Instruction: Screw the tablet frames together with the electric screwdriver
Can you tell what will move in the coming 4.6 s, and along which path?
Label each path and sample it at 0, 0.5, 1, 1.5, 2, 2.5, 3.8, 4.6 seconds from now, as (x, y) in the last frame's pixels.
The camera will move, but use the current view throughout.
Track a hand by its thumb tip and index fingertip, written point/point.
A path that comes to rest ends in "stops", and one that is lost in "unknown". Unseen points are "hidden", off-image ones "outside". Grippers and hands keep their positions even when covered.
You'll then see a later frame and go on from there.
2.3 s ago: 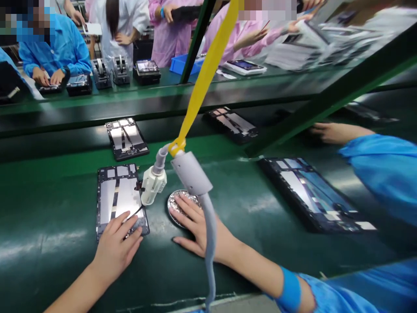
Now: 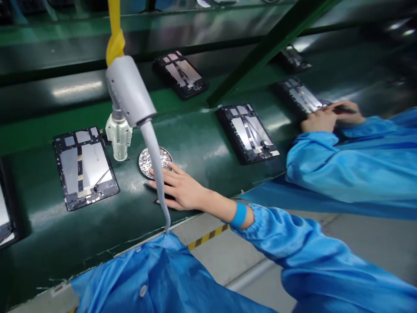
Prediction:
white electric screwdriver: (119, 136) (119, 136) (119, 136) (119, 136) (119, 136) (119, 136) (160, 133) (152, 141)
round metal screw tray: (155, 163) (157, 163) (156, 158) (155, 166) (155, 170) (144, 167) (131, 166) (131, 166)
right hand: (159, 198)/(148, 181) (151, 181)/(152, 151) (150, 188)/(142, 166) (148, 181)/(159, 140) (148, 190)/(161, 142) (144, 181)/(137, 152) (136, 147)/(141, 141) (130, 152)/(139, 148)

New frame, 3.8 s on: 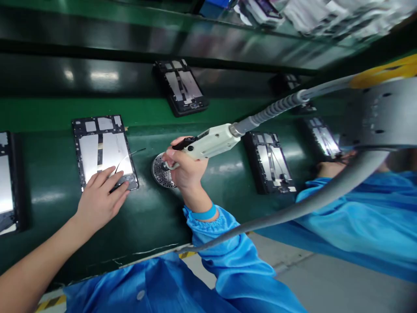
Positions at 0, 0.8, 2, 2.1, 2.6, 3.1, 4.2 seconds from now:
white electric screwdriver: (208, 143) (194, 150) (195, 145) (199, 145) (202, 145) (203, 146) (182, 172)
black and silver tablet frame: (104, 154) (105, 164) (106, 157) (106, 156) (105, 154) (106, 154) (110, 155)
right hand: (168, 151)/(175, 146) (160, 155)/(168, 153) (161, 153)/(167, 148) (163, 153)/(169, 148) (166, 151)/(173, 146) (165, 152)/(172, 150) (139, 181)/(148, 173)

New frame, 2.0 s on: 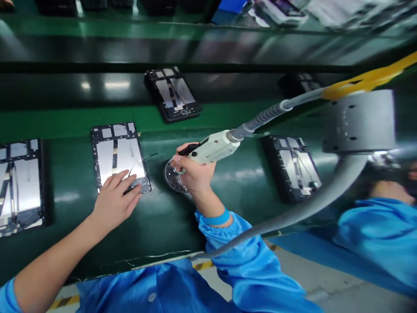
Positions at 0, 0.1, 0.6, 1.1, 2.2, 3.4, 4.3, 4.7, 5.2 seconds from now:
white electric screwdriver: (210, 149) (213, 148) (217, 148) (218, 149) (193, 176) (221, 151) (170, 181) (175, 168) (266, 157)
left hand: (138, 193)/(140, 188) (139, 193)/(140, 188) (139, 193)/(141, 187) (139, 192)/(142, 188) (145, 194)/(146, 189) (140, 192)/(144, 187) (130, 187)/(139, 189) (138, 187)/(138, 191) (131, 197)/(138, 189)
right hand: (174, 156)/(180, 152) (176, 156)/(182, 151) (179, 154)/(187, 149) (178, 155)/(186, 153) (152, 183)/(161, 175) (187, 155)/(194, 153) (138, 185)/(147, 180) (143, 175)/(151, 168) (206, 156)/(213, 155)

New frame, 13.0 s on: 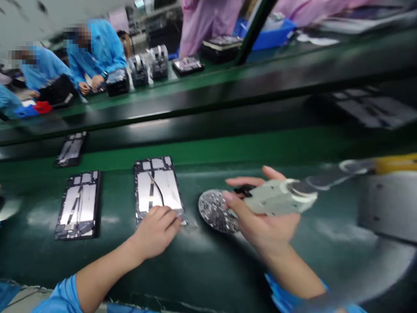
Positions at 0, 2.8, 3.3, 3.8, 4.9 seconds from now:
white electric screwdriver: (274, 198) hidden hidden (282, 203) (234, 205)
black and silver tablet frame: (158, 191) (160, 201) (159, 199) (158, 192) (160, 186)
left hand: (179, 226)/(179, 220) (183, 235)/(181, 229) (187, 235)/(182, 230) (181, 232)/(185, 225) (186, 227)/(188, 224)

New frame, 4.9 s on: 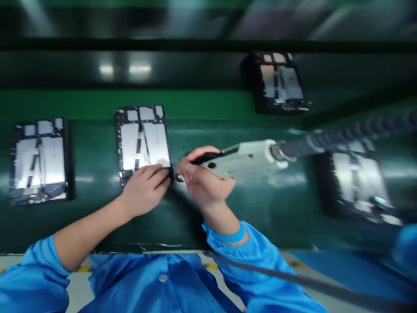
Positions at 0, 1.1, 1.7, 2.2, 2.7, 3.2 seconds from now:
white electric screwdriver: (238, 162) (271, 130) (273, 130) (259, 156) (222, 164) (194, 164)
left hand: (169, 185)/(170, 181) (129, 147)/(126, 137) (130, 147)/(129, 136) (131, 149)/(131, 140) (133, 151)/(130, 136) (138, 160)/(137, 149)
right hand: (187, 166)/(194, 161) (220, 138)/(225, 130) (220, 138)/(226, 132) (194, 162)/(196, 155) (171, 169)/(173, 167) (157, 170)/(159, 165)

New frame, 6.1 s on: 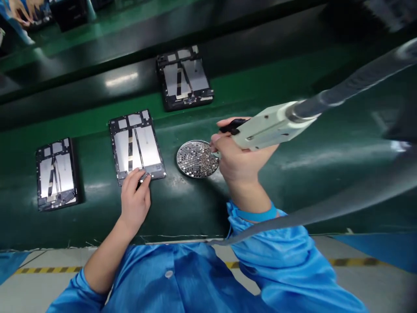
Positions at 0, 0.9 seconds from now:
white electric screwdriver: (267, 128) (297, 117)
right hand: (213, 136)/(221, 130) (229, 130)/(239, 129)

